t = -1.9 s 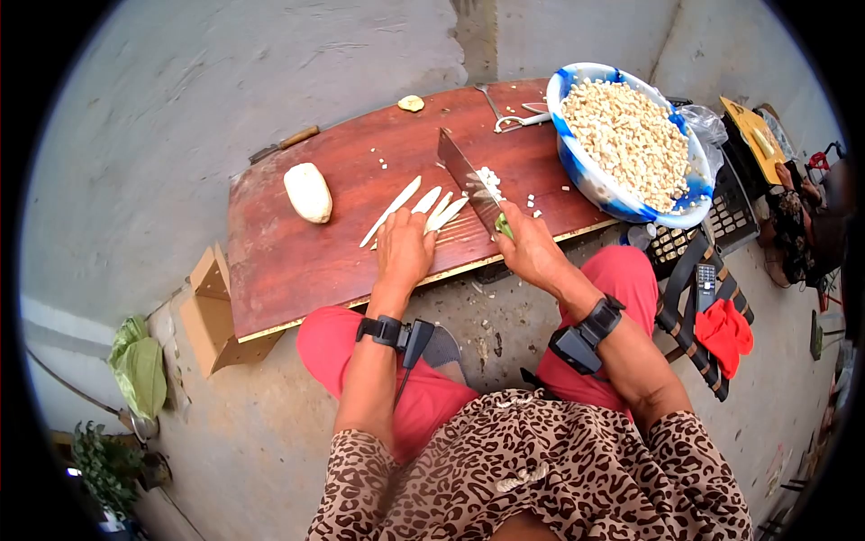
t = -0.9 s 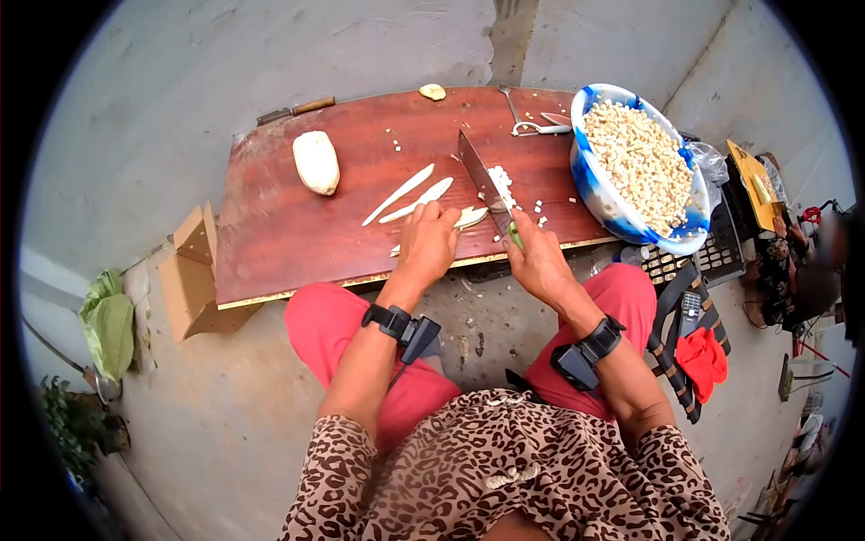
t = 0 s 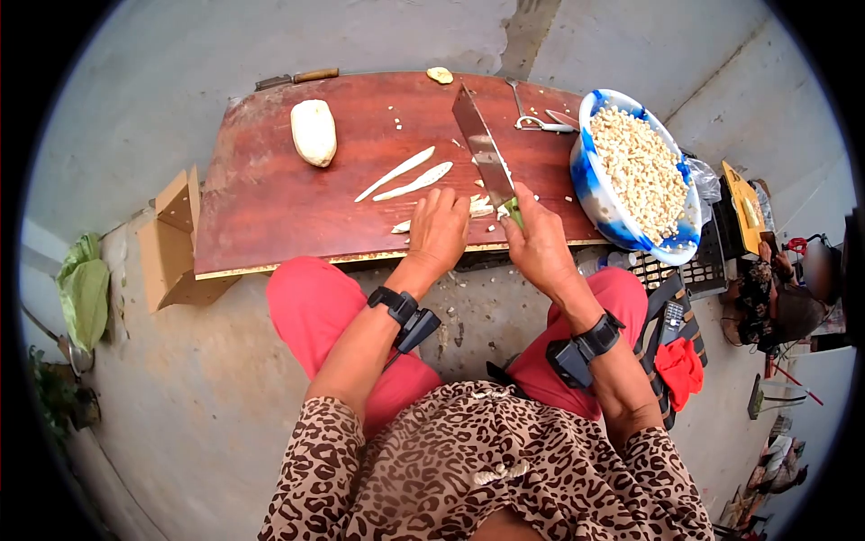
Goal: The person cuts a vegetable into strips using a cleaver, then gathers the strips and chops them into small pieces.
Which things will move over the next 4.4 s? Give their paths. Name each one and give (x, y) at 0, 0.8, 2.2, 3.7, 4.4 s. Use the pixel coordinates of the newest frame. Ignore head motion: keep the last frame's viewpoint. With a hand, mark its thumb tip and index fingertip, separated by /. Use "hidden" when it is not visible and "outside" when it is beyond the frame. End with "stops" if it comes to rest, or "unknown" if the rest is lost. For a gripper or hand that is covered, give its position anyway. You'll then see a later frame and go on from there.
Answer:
cleaver with green handle: (487, 153) (485, 156) (477, 167) stops
right hand: (505, 218)/(512, 182) (506, 218)/(513, 183) (496, 227)/(501, 196) (497, 235)/(503, 211) (493, 229)/(498, 196)

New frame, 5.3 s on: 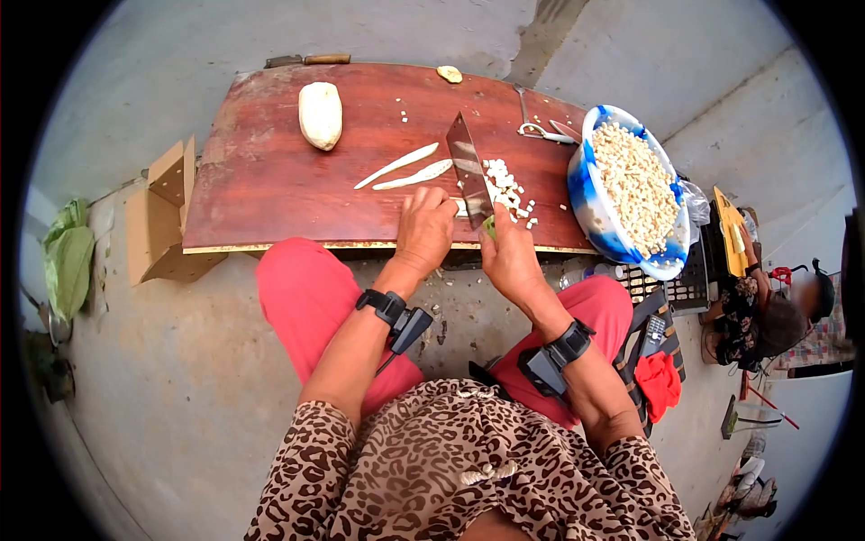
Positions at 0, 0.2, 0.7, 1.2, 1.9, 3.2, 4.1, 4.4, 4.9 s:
cleaver with green handle: (470, 172) (481, 157) (472, 174) (485, 158) (486, 159) (474, 170) (472, 169) (471, 165) (466, 171)
long curved pale vegetable strip: (418, 176) (418, 176) (418, 176) (418, 176) (437, 171) (415, 172) stops
left hand: (450, 218)/(453, 212) (450, 218)/(453, 213) (446, 215)/(449, 211) (458, 210)/(460, 204) (424, 179)/(425, 173) (455, 212)/(459, 207) stops
right hand: (487, 236)/(495, 210) (493, 224)/(505, 192) (489, 236)/(497, 211) (499, 228)/(509, 192) (499, 229)/(510, 194) (492, 232)/(498, 204) (484, 229)/(494, 199) stops

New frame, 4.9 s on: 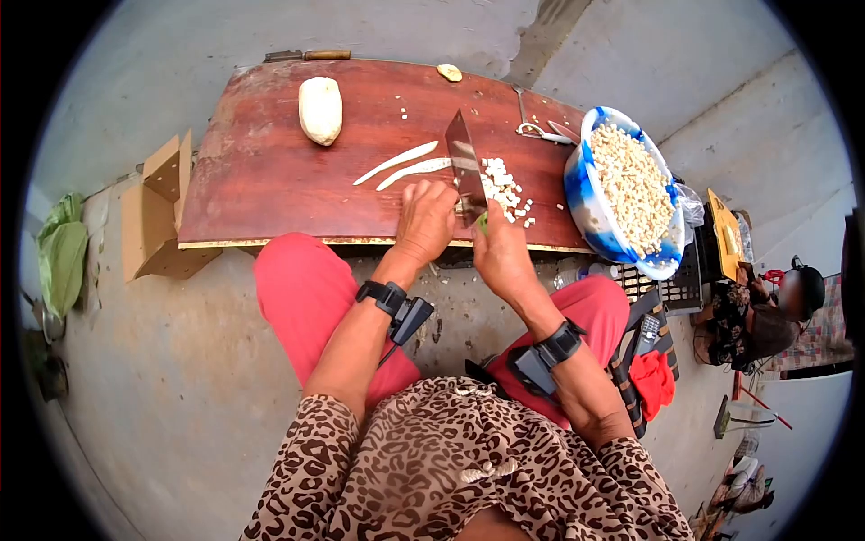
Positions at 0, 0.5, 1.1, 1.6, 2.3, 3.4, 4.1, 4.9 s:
cleaver with green handle: (466, 169) (461, 170) (457, 168) (453, 170) (485, 165) (496, 167) (492, 177) (480, 160)
long thin pale vegetable strip: (397, 160) (397, 160) (397, 160) (397, 160) (379, 170) (454, 158) (452, 161) (449, 182)
long curved pale vegetable strip: (415, 168) (415, 168) (415, 168) (415, 168) (446, 164) (454, 167) (454, 169) (448, 189)
left hand: (449, 209)/(455, 202) (447, 208)/(454, 200) (444, 210)/(449, 203) (449, 213)/(452, 210) (440, 169)/(430, 153) (438, 169)/(437, 163) (432, 174)/(431, 172) (436, 193)/(441, 183)
right hand: (478, 227)/(489, 199) (470, 227)/(480, 201) (471, 232)/(478, 206) (465, 237)/(474, 212) (493, 221)/(503, 196) (500, 228)/(514, 200) (495, 240)/(510, 211) (494, 225)/(504, 191)

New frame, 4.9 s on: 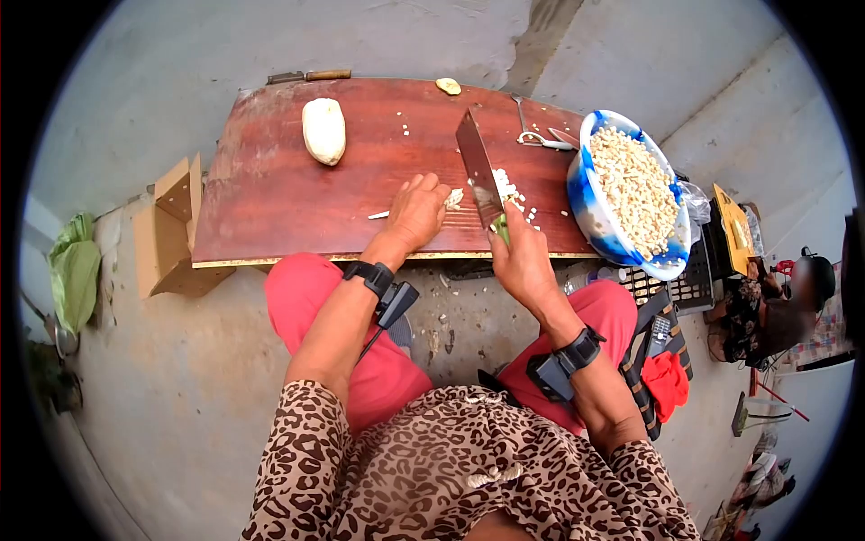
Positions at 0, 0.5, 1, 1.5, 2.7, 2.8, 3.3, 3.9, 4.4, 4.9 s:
cleaver with green handle: (480, 172) (455, 153) (446, 146) (440, 146) (449, 163) (448, 154) (440, 152) (443, 152) (438, 153) (433, 165)
long thin pale vegetable strip: (451, 195) (449, 196) (445, 198) (441, 200) (432, 202) (437, 203) (432, 203) (441, 207) stops
left hand: (441, 206)/(445, 197) (437, 206)/(440, 200) (433, 207)/(437, 198) (431, 206)/(436, 197) (422, 208)/(427, 198) (427, 207)/(432, 198) (421, 207)/(427, 198) (432, 214)/(436, 206) stops
right hand: (497, 235)/(504, 201) (476, 213)/(480, 187) (468, 210)/(472, 181) (461, 212)/(467, 181) (472, 214)/(473, 188) (476, 209)/(476, 191) (462, 216)/(468, 184) (471, 213)/(472, 196) (467, 216)/(469, 194) (463, 223)/(465, 201)

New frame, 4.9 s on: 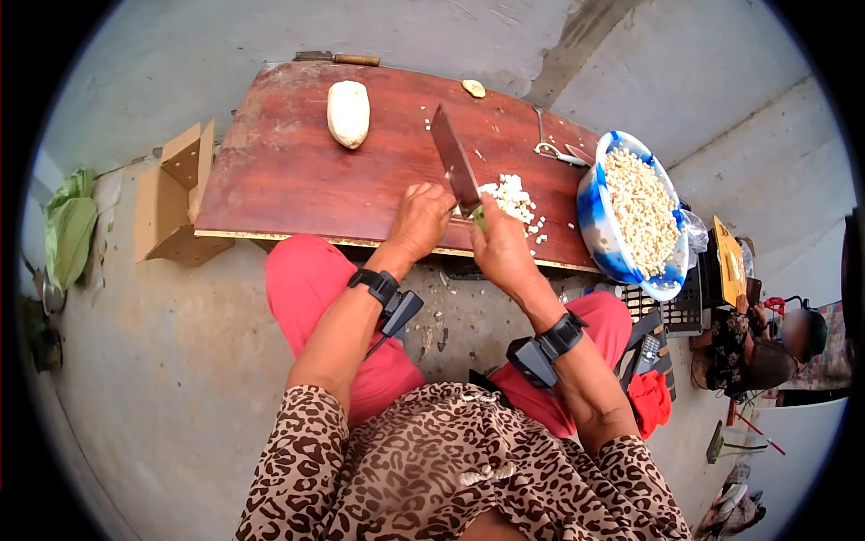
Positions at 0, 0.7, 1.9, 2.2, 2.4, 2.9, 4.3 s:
cleaver with green handle: (457, 162) (470, 161) (450, 169) (454, 157) (445, 170) (447, 167) (433, 170)
left hand: (448, 210)/(451, 207) (441, 209)/(445, 204) (432, 210)/(438, 209) (433, 208)/(438, 207) (430, 213)/(432, 209) (425, 214)/(431, 210) (419, 218)/(423, 214)
right hand: (479, 223)/(484, 201) (489, 221)/(494, 194) (472, 228)/(475, 205) (474, 223)/(479, 195) (462, 232)/(470, 202) (464, 224)/(472, 193) (451, 230)/(459, 201)

